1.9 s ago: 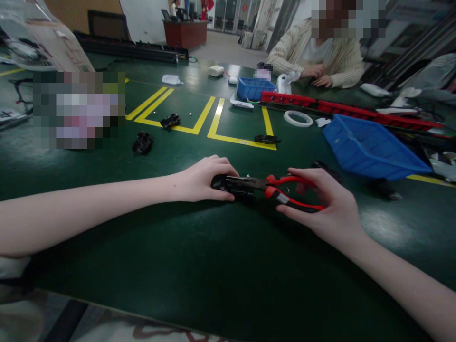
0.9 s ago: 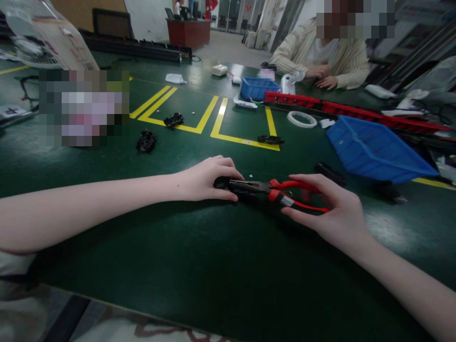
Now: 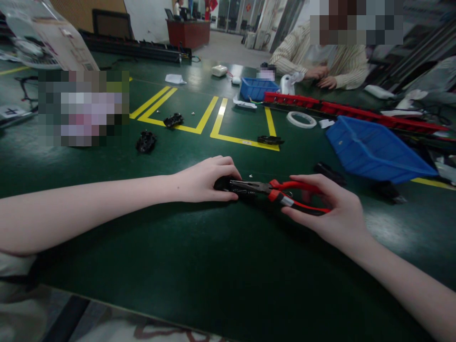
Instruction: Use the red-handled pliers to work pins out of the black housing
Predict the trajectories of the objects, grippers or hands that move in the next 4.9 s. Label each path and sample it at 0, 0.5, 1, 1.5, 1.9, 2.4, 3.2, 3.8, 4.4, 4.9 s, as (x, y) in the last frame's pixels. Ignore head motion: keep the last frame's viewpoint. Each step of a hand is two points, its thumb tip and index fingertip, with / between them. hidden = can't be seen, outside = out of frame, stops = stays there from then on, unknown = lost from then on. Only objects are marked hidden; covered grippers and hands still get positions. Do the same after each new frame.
left hand: (237, 198)/(242, 183) (235, 196)/(241, 183) (233, 195)/(240, 181) (234, 194)/(240, 180) (235, 194)/(240, 181) (231, 193)/(234, 183) (230, 191)/(238, 181) (231, 192)/(239, 179) (234, 193)/(238, 179) (235, 196)/(235, 182)

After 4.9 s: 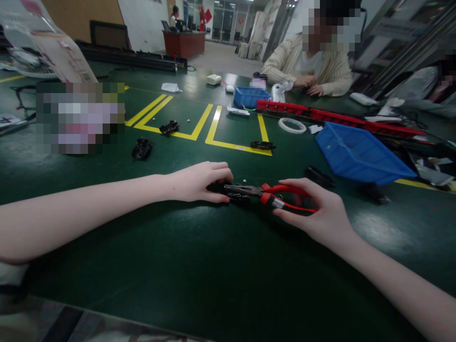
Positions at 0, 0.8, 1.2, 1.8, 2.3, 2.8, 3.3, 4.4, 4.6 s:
red-handled needle-nose pliers: (269, 195) (268, 195) (269, 195) (283, 180) (279, 180) (275, 183) (285, 181) (283, 192) (286, 191)
black plastic housing: (229, 192) (228, 192) (229, 193) (227, 194) (230, 196) (232, 204) (231, 204) (228, 202) (226, 194)
left hand: (228, 200)/(229, 186) (228, 199)/(228, 186) (228, 199)/(228, 187) (227, 213)/(222, 189) (228, 196)/(216, 194) (221, 204)/(252, 200) (229, 206)/(244, 198) (229, 212)/(237, 199) (228, 208)/(235, 192)
right hand: (274, 207)/(278, 184) (274, 207)/(277, 184) (275, 210)/(279, 182) (283, 195)/(294, 167) (282, 192)/(292, 167) (279, 195)/(285, 173) (292, 190)/(295, 169) (284, 202)/(292, 179) (285, 202)/(296, 178)

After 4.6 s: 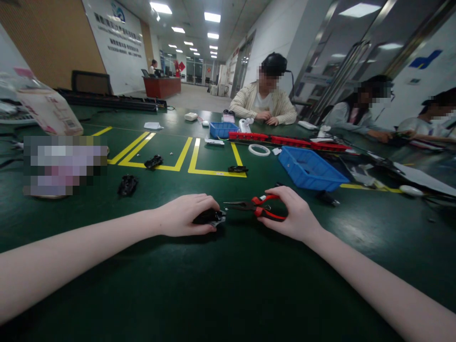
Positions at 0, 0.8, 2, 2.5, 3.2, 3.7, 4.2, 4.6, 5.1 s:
red-handled needle-nose pliers: (259, 207) (250, 214) (249, 216) (249, 218) (248, 221) (250, 219) (249, 222) (250, 221) (243, 221)
left hand: (213, 230)/(218, 214) (216, 233)/(208, 216) (215, 234)/(211, 214) (215, 233)/(211, 217) (215, 237)/(211, 217) (216, 237)/(210, 219) stops
right hand: (261, 216)/(265, 195) (250, 225)/(251, 204) (249, 228)/(250, 208) (249, 230)/(249, 211) (247, 234)/(250, 214) (253, 230)/(251, 213) (252, 232)/(251, 216) (253, 233)/(252, 217) (247, 231)/(242, 209)

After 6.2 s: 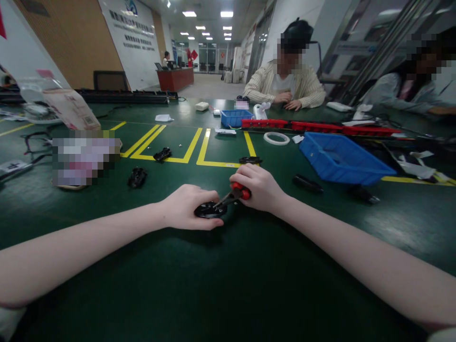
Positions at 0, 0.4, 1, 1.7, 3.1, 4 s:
black plastic housing: (210, 210) (209, 211) (209, 210) (210, 200) stops
left hand: (223, 222)/(212, 211) (221, 221)/(210, 211) (221, 230)/(213, 211) (221, 212)/(214, 198) (221, 210)/(211, 200) (224, 217)/(215, 203)
right hand: (237, 189)/(233, 186) (236, 191)/(236, 189) (237, 193)/(237, 192) (239, 193)/(242, 192) stops

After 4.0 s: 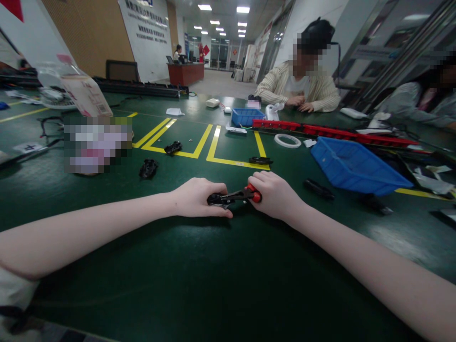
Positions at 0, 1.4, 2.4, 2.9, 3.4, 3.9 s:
black plastic housing: (219, 199) (219, 211) (222, 213) (224, 217) (223, 208) (222, 211)
left hand: (232, 215)/(223, 200) (227, 225)/(219, 212) (229, 230)/(217, 217) (230, 233)/(219, 220) (235, 227)/(221, 218) (233, 233)/(227, 217)

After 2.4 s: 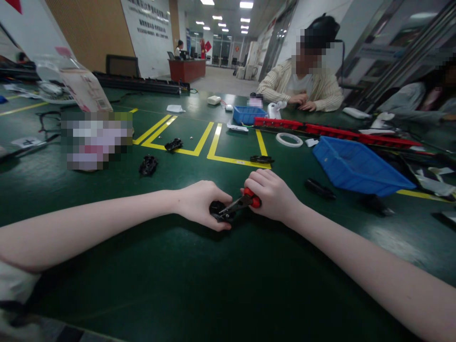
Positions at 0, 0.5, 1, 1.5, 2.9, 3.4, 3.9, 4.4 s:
red-handled needle-nose pliers: (247, 199) (246, 199) (248, 195) (252, 190) (268, 181) stops
black plastic housing: (222, 212) (224, 215) (223, 207) (222, 210) (228, 189) (223, 182) (217, 182) (222, 191)
left hand: (229, 229)/(217, 216) (230, 232)/(220, 218) (235, 226)/(222, 216) (233, 232)/(227, 215) (218, 187)/(233, 183) (214, 180)/(228, 177) (216, 178)/(221, 177) (223, 199)/(231, 186)
right hand: (244, 192)/(246, 193) (243, 194)/(243, 192) (245, 191)/(246, 190) (248, 190)/(247, 187) (246, 185)/(241, 182) (246, 192)/(242, 190) (233, 201)/(232, 203) (243, 187)/(234, 189)

